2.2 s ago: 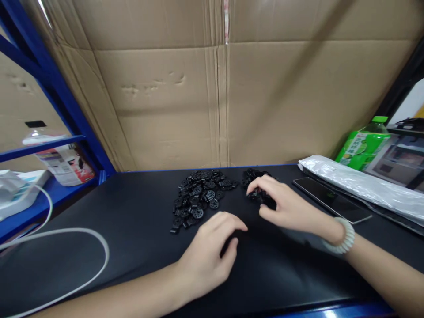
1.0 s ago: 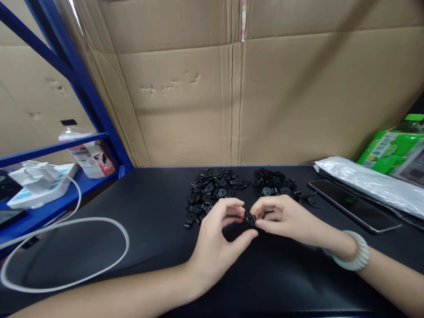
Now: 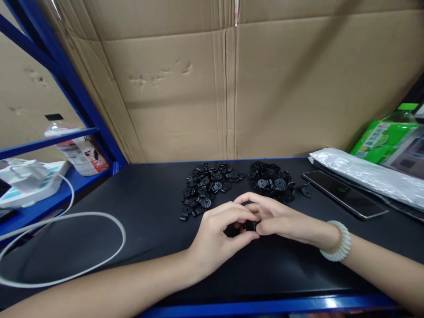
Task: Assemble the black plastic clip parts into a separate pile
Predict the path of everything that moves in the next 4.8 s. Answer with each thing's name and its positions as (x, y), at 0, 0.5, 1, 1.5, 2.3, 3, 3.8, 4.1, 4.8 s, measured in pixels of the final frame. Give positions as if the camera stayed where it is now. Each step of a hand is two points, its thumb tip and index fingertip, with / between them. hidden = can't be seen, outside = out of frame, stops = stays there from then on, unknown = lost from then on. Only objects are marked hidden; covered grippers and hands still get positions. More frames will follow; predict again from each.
black plastic clip: (250, 226) (248, 234) (262, 209) (281, 158) hidden hidden hidden hidden hidden
black plastic clip: (304, 190) (304, 190) (304, 190) (304, 190) (304, 168) hidden hidden hidden hidden
left hand: (258, 234)/(259, 225) (261, 237)/(267, 233) (245, 215)/(246, 218) (245, 223)/(251, 223) (246, 227)/(253, 231) (267, 213)/(262, 181) (222, 218)/(207, 171) (228, 215)/(217, 173) (232, 209)/(235, 213)
right hand: (258, 236)/(236, 211) (259, 239)/(234, 224) (270, 222)/(240, 207) (287, 167)/(274, 147) (300, 167)/(295, 168) (285, 154)/(279, 158) (281, 173)/(273, 191) (265, 190)/(262, 198) (253, 206)/(250, 212)

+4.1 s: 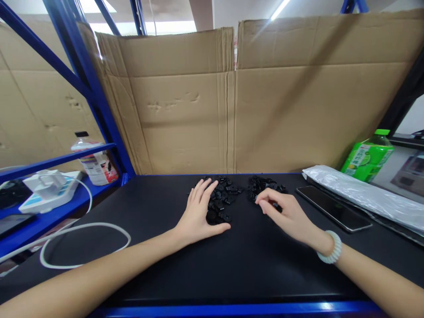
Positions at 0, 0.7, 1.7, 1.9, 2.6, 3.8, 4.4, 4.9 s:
black plastic clip: hidden hidden (241, 228) (242, 229) (244, 232) (244, 238) (251, 223) (270, 190)
left hand: (228, 225)/(219, 186) (231, 219)/(234, 223) (246, 251)/(256, 251) (244, 240)/(256, 236) (247, 239)/(251, 227) (246, 243)/(254, 237) (240, 233)/(246, 232) (245, 252)/(256, 250)
right hand: (260, 202)/(258, 209) (249, 217)/(247, 222) (242, 242)/(225, 223) (242, 237)/(230, 222) (248, 241)/(231, 222) (253, 247)/(234, 231) (254, 231)/(239, 214) (272, 199)/(260, 187)

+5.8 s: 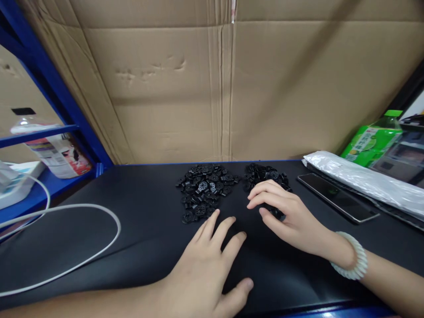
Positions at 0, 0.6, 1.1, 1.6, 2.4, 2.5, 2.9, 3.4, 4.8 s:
black plastic clip: hidden hidden (244, 233) (244, 238) (249, 226) (251, 208) hidden hidden hidden
left hand: (244, 281)/(249, 237) (237, 238)/(252, 230) (248, 243)/(254, 229) (249, 243)/(260, 235) (230, 229)/(239, 224) (231, 236)/(242, 224) (239, 263)/(246, 222) (230, 242)/(247, 226) (246, 244)/(256, 240)
right hand: (263, 210)/(251, 212) (255, 223)/(243, 219) (252, 247)/(224, 223) (254, 250)/(225, 230) (257, 240)/(233, 214) (263, 219)/(243, 199) (268, 202)/(250, 184) (269, 205)/(253, 200) (255, 254)/(236, 240)

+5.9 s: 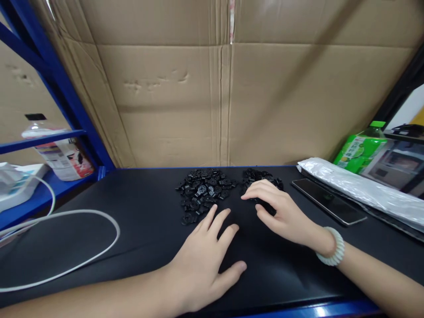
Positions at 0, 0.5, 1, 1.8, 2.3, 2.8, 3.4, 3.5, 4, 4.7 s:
black plastic clip: hidden hidden hidden (239, 237) (241, 245) (240, 253) (240, 251) (240, 249) (241, 245) hidden
left hand: (239, 265)/(240, 230) (239, 259)/(245, 238) (233, 243)/(239, 250) (251, 252)/(249, 238) (252, 255)/(251, 249) (241, 250)/(246, 256) (243, 253)/(246, 253) (243, 255)/(245, 254) (238, 253)/(241, 251) (226, 239)/(237, 234)
right hand: (259, 206)/(243, 202) (257, 207)/(244, 208) (257, 210)/(245, 212) (249, 251)/(232, 240) (251, 253)/(238, 241) (249, 254)/(216, 220) (248, 252)/(232, 243) (249, 253)/(231, 244) (250, 254)/(230, 237) (272, 193)/(262, 165)

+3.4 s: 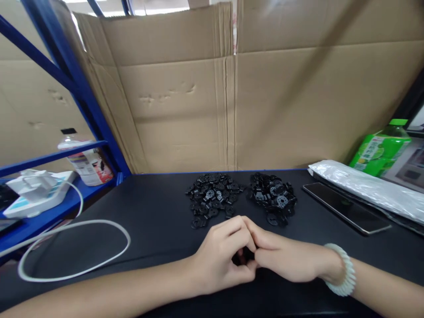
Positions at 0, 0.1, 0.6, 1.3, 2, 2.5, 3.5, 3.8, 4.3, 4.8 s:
black plastic clip: hidden hidden hidden hidden hidden (242, 233) (246, 237) (245, 241) (249, 239) hidden
left hand: (251, 257)/(254, 257) (251, 259)/(253, 258) (246, 256)/(249, 254) (234, 242)/(245, 237) (247, 252)/(249, 244) (243, 239)/(253, 228) (254, 246)/(257, 236) (255, 249)/(256, 244) (244, 234)/(250, 236) (239, 232)/(247, 227)
right hand: (257, 257)/(239, 246) (257, 257)/(239, 247) (258, 258)/(238, 240) (281, 197)/(269, 169) (265, 216)/(252, 212) (249, 222)/(238, 221) (250, 248)/(230, 225) (250, 249)/(238, 239) (249, 251)/(238, 234) (267, 216)/(249, 199)

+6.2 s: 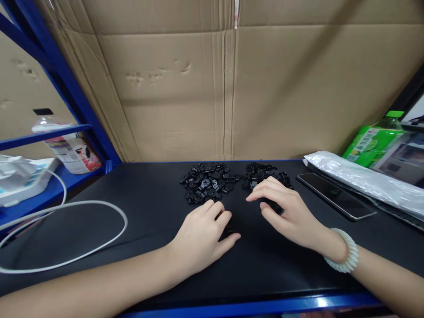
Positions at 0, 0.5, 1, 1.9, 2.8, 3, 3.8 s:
black plastic clip: hidden hidden (243, 227) (242, 229) (271, 174) hidden hidden
left hand: (235, 233)/(233, 221) (237, 233)/(245, 224) (246, 235)/(251, 224) (242, 234)/(246, 237) (232, 221)/(238, 222) (237, 231)/(239, 247) (231, 230)/(228, 227)
right hand: (263, 203)/(249, 204) (261, 210)/(247, 210) (253, 238)/(237, 224) (247, 239)/(225, 208) (271, 183)/(256, 167) (275, 175)/(261, 159) (260, 200)/(246, 198)

